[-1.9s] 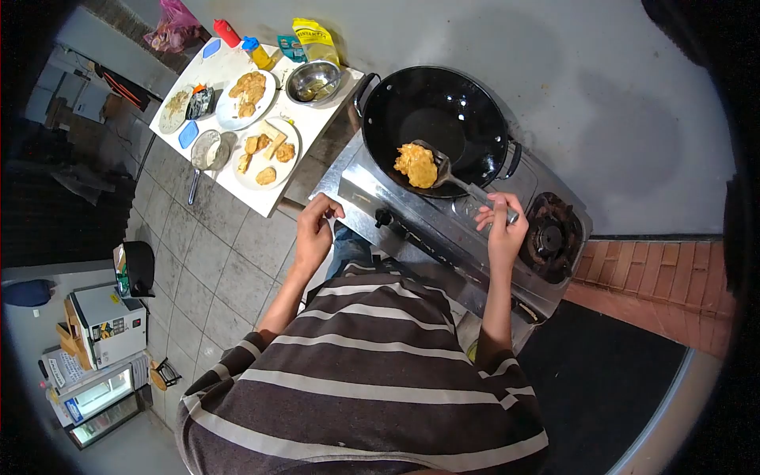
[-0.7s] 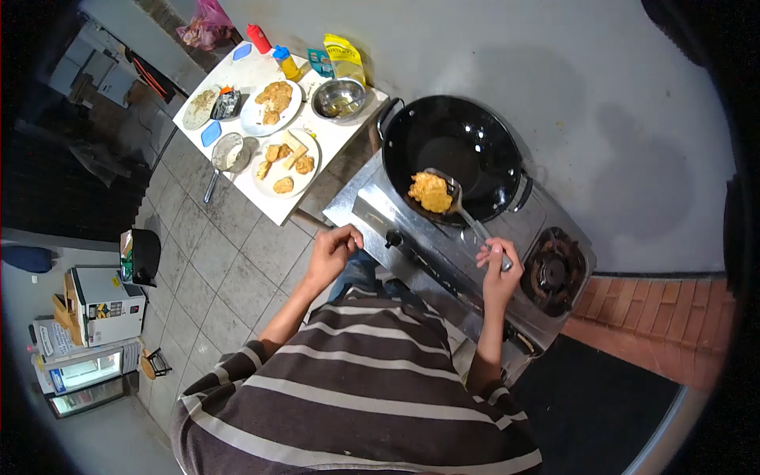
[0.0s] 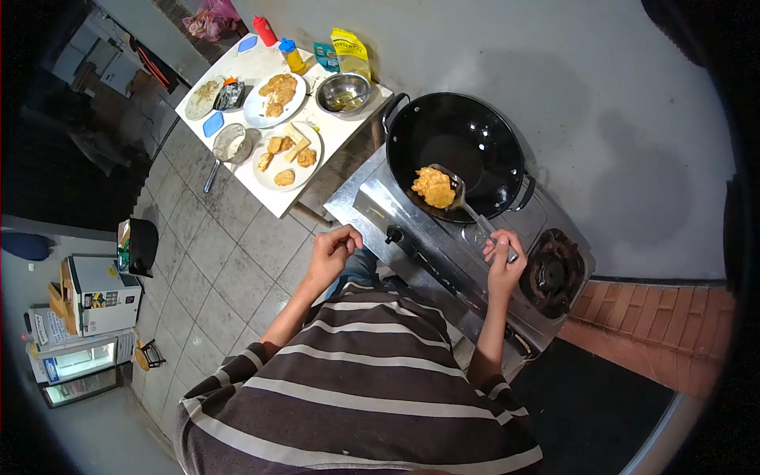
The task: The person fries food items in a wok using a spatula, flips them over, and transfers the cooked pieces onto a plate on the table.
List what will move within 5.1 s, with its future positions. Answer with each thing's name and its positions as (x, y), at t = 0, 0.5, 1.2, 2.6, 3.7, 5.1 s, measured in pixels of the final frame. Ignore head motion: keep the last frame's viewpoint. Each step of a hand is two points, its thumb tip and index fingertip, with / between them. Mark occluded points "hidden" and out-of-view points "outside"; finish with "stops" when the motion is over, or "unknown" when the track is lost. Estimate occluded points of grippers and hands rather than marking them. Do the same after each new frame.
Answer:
left hand: (340, 252)/(358, 248) (359, 246)/(376, 245) (359, 245)/(376, 244) (345, 238)/(362, 236) (345, 245)/(361, 241) unknown
right hand: (502, 236)/(493, 237) (499, 235)/(490, 237) (497, 228)/(490, 231) (508, 207)/(498, 214) stops

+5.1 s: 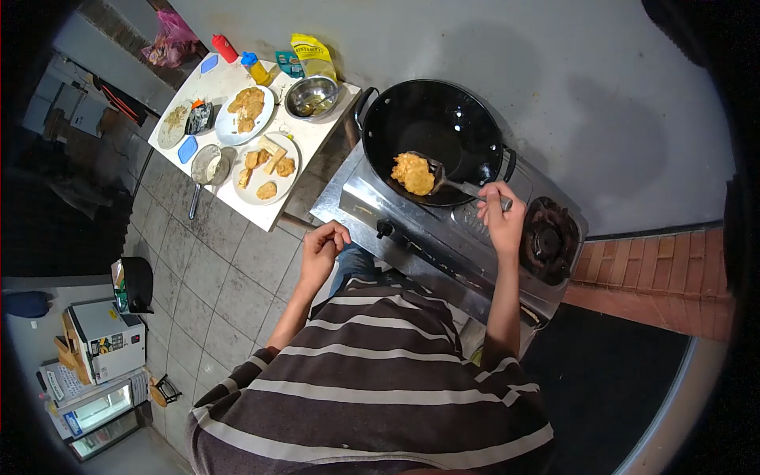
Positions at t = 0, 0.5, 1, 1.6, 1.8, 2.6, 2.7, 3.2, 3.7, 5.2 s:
metal slotted spatula: (455, 185) (452, 184) (448, 178) (437, 179) (437, 180) (437, 197) (438, 197) (441, 197) (441, 196) (438, 186)
golden fried fritters: (413, 173) (410, 174) (406, 167) (396, 163) (398, 165) (402, 170) (404, 170) (406, 170) (406, 169) (398, 169)
right hand: (492, 188)/(483, 196) (493, 183)/(484, 190) (497, 175)/(484, 182) (488, 179)/(475, 184) (482, 182)/(471, 187) (464, 223)/(459, 226) (466, 224)/(461, 227) (467, 223)/(461, 226) (466, 222)/(460, 226) (476, 197)/(467, 203)

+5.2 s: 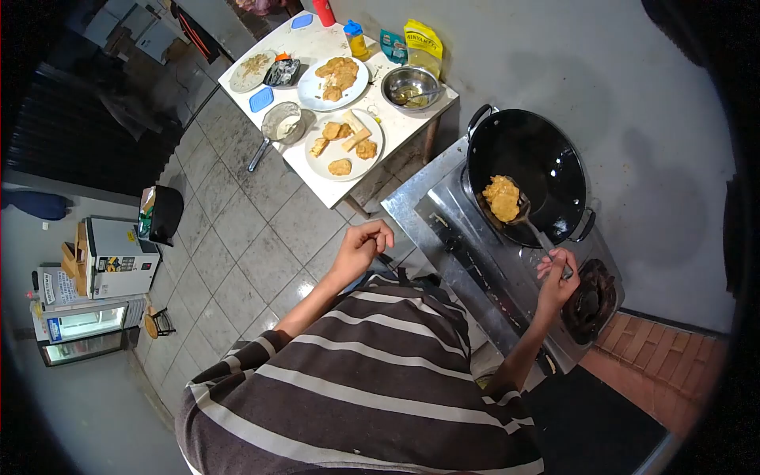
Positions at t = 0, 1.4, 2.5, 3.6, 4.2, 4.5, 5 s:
left hand: (372, 249)/(390, 246) (264, 114)/(271, 106) (342, 189)/(357, 169) (375, 222)/(387, 205) (370, 222)/(379, 203) (369, 221)/(378, 203) (374, 227)/(382, 210)
right hand: (563, 251)/(552, 253) (562, 245)/(551, 250) (559, 243)/(548, 247) (557, 270)/(545, 271) (562, 263)/(551, 264) (563, 261)/(552, 263) (569, 259)/(557, 261)

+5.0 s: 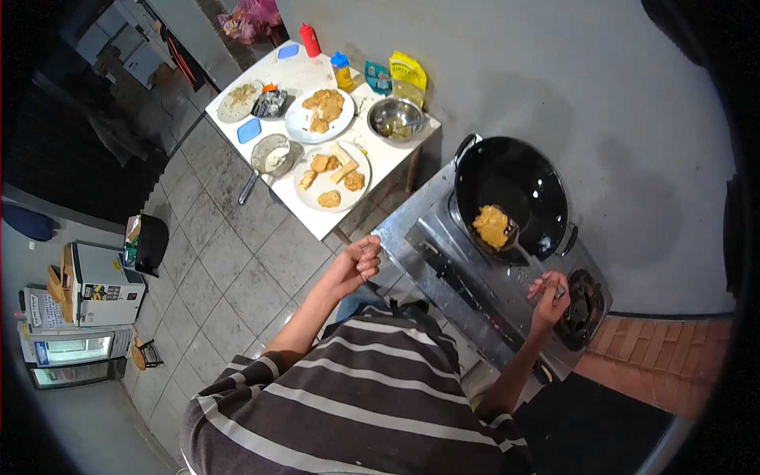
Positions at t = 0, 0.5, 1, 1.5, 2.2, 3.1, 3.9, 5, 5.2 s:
metal slotted spatula: (524, 252) (522, 246) (526, 242) (530, 216) (401, 140) (344, 176) (345, 180) (333, 157) (342, 148)
golden fried fritters: (492, 227) (489, 222) (493, 215) (496, 187) (387, 139) (340, 182) (338, 187) (322, 187) (322, 187)
left hand: (371, 258)/(379, 241) (361, 268)/(370, 250) (354, 275)/(363, 257) (337, 261)/(344, 244) (283, 204)/(291, 191) (309, 160)/(310, 149) (314, 157)/(314, 150) (304, 201)/(304, 201) (304, 206)/(303, 208)
right hand: (557, 273)/(545, 276) (562, 257)/(551, 258) (568, 254)/(557, 251) (582, 230)/(571, 229) (453, 132)/(442, 138) (372, 177)/(366, 184) (368, 183)/(362, 190) (335, 184)/(335, 180) (350, 173)/(349, 174)

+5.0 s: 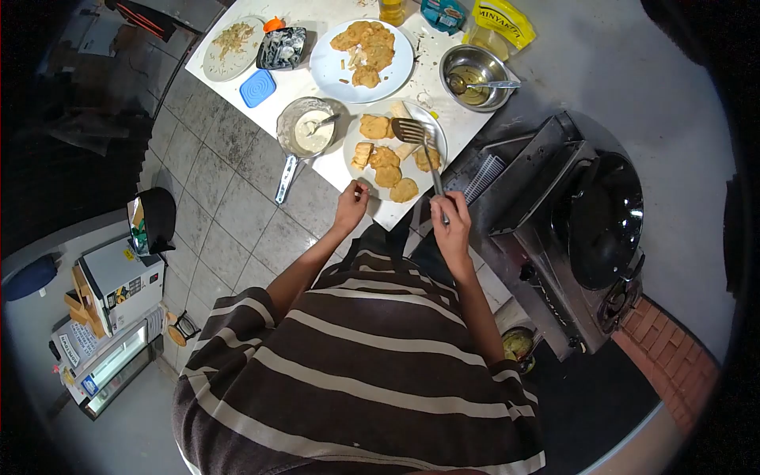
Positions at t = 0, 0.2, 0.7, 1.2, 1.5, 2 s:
metal slotted spatula: (429, 162) (450, 158) (608, 249) (622, 288) (612, 284) (610, 273)
left hand: (367, 191)/(365, 189) (366, 196)/(363, 195) (380, 197)/(380, 199) (382, 225)/(387, 226) (392, 267)/(397, 266) (394, 288)/(401, 287)
right hand: (436, 204)/(437, 199) (468, 204)/(463, 201) (618, 331)/(609, 311) (631, 314)/(627, 312) (627, 297)/(621, 297) (617, 283)/(617, 282)

